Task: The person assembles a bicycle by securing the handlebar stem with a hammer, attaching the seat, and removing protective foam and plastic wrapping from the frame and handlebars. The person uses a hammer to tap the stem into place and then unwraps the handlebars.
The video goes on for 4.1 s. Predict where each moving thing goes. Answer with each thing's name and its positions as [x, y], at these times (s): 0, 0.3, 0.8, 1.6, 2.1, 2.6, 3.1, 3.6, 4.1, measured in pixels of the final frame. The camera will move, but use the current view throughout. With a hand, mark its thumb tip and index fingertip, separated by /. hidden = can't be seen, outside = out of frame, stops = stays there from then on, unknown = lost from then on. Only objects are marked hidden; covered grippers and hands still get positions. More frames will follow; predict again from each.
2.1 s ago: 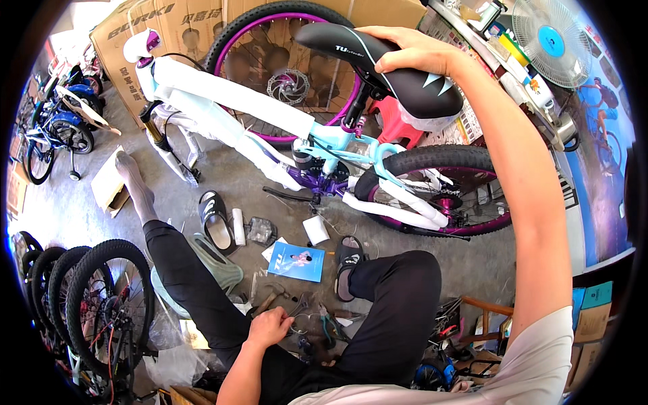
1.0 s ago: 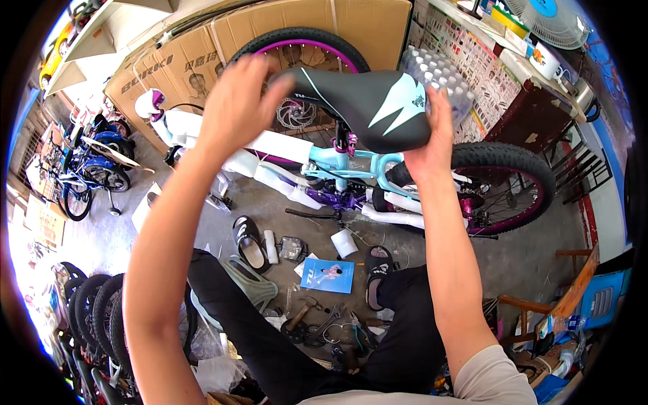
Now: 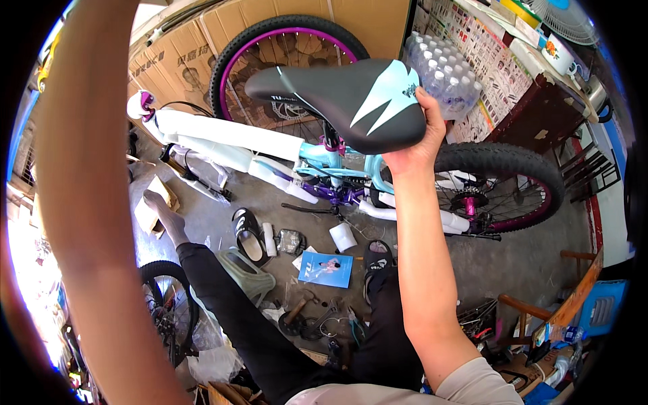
pedals in a clear bag: [291, 242] [291, 242] [291, 242] [291, 242] [291, 242] [291, 242] [291, 242] [299, 248] [302, 275]
left hand: outside [274, 21]/[275, 47] [348, 60]/[330, 76] [226, 176]/[209, 173] [198, 200]/[179, 193] [212, 192]/[195, 190] [253, 228]/[239, 208] [296, 261]/[298, 235] [256, 241]/[245, 221]
right hand: [423, 91]/[404, 76] [416, 77]/[408, 60] [413, 70]/[392, 59] [320, 141]/[333, 123] [326, 135]/[331, 135] [329, 133]/[336, 127] stops

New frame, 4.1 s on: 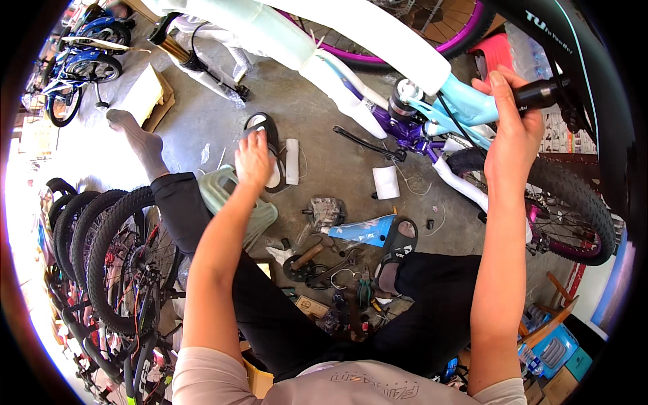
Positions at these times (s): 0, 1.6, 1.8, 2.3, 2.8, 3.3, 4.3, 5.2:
light blue and purple bicycle: [420, 101] [406, 105] [370, 91] [457, 173] [525, 243] [526, 233] [484, 184] [498, 192]
black slipper with pale insole: [265, 150] [201, 145] stops
left hand: [275, 162]/[265, 134] [154, 31]/[165, 28] [166, 39]/[166, 33] [191, 111]/[187, 97] [325, 195]/[311, 177] [372, 197]/[358, 179] [373, 198]/[351, 175] [371, 195]/[351, 173]
right hand: [496, 76]/[497, 72] [493, 70]/[487, 89] [503, 80]/[508, 76] [555, 179]/[555, 171] [575, 240]/[570, 238] [582, 244]/[585, 243] [395, 56]/[429, 122] [578, 96]/[550, 63]

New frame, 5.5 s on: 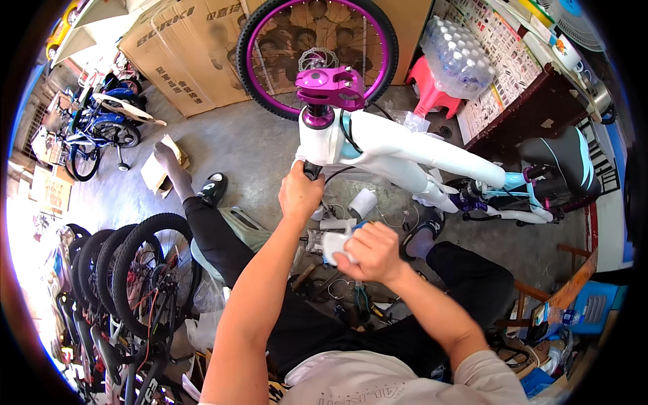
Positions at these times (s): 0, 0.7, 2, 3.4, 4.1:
light blue and purple bicycle: [425, 162] [423, 164] [448, 167] [414, 157] [403, 156]
small white foam stem cover: [337, 248] [386, 230] hidden hidden hidden
long white foam sheet: [390, 170] [390, 170] [357, 161] [389, 174] [390, 173]
left hand: [320, 177]/[306, 171] [318, 175]/[303, 176] [288, 135]/[289, 119] [349, 78]/[355, 72] [334, 149]/[307, 124]
right hand: [337, 253]/[356, 252] [409, 222]/[391, 219] [384, 102]/[387, 111] [363, 101]/[350, 83] [333, 103]/[314, 90]

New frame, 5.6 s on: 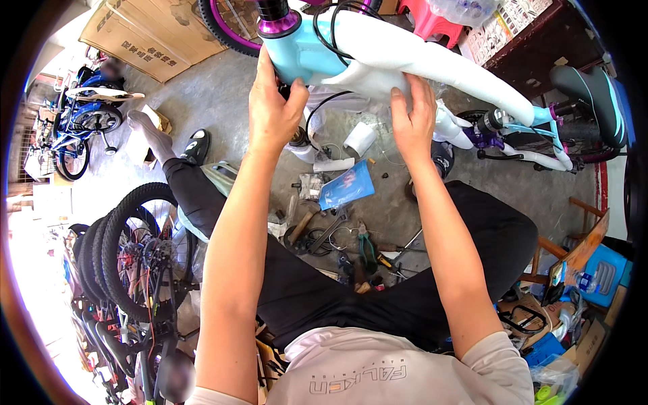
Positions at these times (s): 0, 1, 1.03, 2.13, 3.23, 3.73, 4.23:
light blue and purple bicycle: [435, 86] [443, 90] [443, 90] [445, 93] [461, 97] [454, 95] [455, 101]
long white foam sheet: [375, 81] [373, 80] [373, 80] [371, 81] [375, 101] [376, 93] [391, 90]
left hand: [303, 78]/[270, 39] [302, 78]/[272, 42] [302, 78]/[272, 42] [300, 75]/[273, 48] [296, 54]/[273, 48] [294, 53]/[275, 49] [323, 217]/[319, 219]
right hand: [399, 90]/[406, 71] [393, 92]/[404, 73] [393, 92]/[405, 73] [394, 91]/[403, 71] [416, 123]/[438, 101] [425, 123]/[439, 112] [429, 121]/[439, 109]

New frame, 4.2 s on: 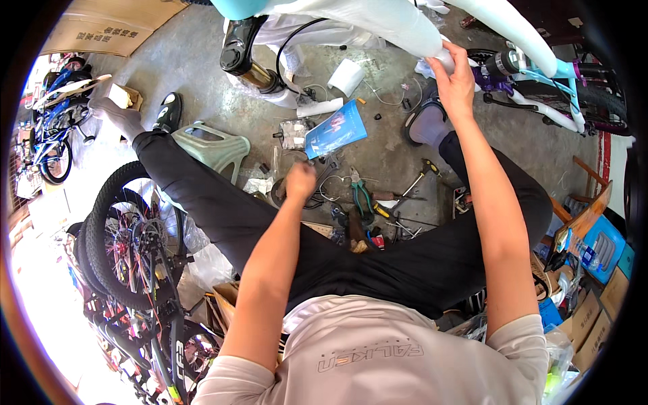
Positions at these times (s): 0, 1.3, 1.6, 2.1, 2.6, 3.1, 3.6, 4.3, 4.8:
light blue and purple bicycle: [461, 35] [457, 37] [466, 37] [463, 37] [473, 39] [459, 41] [435, 37] [437, 32] [442, 37]
long white foam sheet: [380, 20] [372, 24] [366, 20] [344, 34] [344, 37] [347, 30] [350, 17] [354, 10] [398, 31]
large black-handled scissors: [313, 192] [309, 183] [298, 196] [300, 154] [322, 203] [403, 137] [421, 90] [467, 93] [509, 90]
left hand: [311, 167]/[307, 170] [314, 194]/[313, 190] [294, 207]/[291, 203] [285, 181]/[268, 174] [301, 240]/[278, 233] [358, 153]/[328, 140] [361, 97]/[343, 84] [410, 91]/[372, 75] [437, 62]/[423, 34]
right hand: [429, 57]/[440, 43] [428, 60]/[444, 49] [427, 62]/[437, 41] [420, 51]/[429, 56] [397, 67]/[403, 70] [447, 58]/[451, 58] [430, 54]/[443, 51] stops

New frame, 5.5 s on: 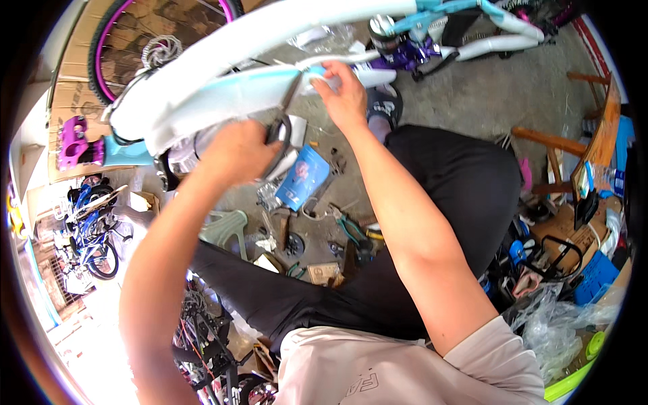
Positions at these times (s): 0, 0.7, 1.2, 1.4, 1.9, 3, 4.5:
light blue and purple bicycle: [314, 51] [333, 43] [330, 38] [329, 40] [318, 46] stops
long white foam sheet: [223, 103] [240, 100] [245, 95] [245, 96] [252, 114] [241, 167] [177, 215]
large black-handled scissors: [280, 119] [286, 113] [282, 117] [285, 118] [315, 241] [304, 245] [304, 245]
left hand: [287, 143]/[256, 157] [277, 135]/[276, 131] [276, 137]/[277, 136] [288, 142]/[280, 147] [327, 240]/[316, 247] [232, 170]/[225, 168] [159, 211]/[135, 226]
right hand: [313, 84]/[326, 76] [324, 84]/[336, 80] [323, 82]/[335, 78] [323, 86]/[335, 82] [313, 117]/[320, 105] [292, 218]/[290, 206] [179, 84]/[177, 74]

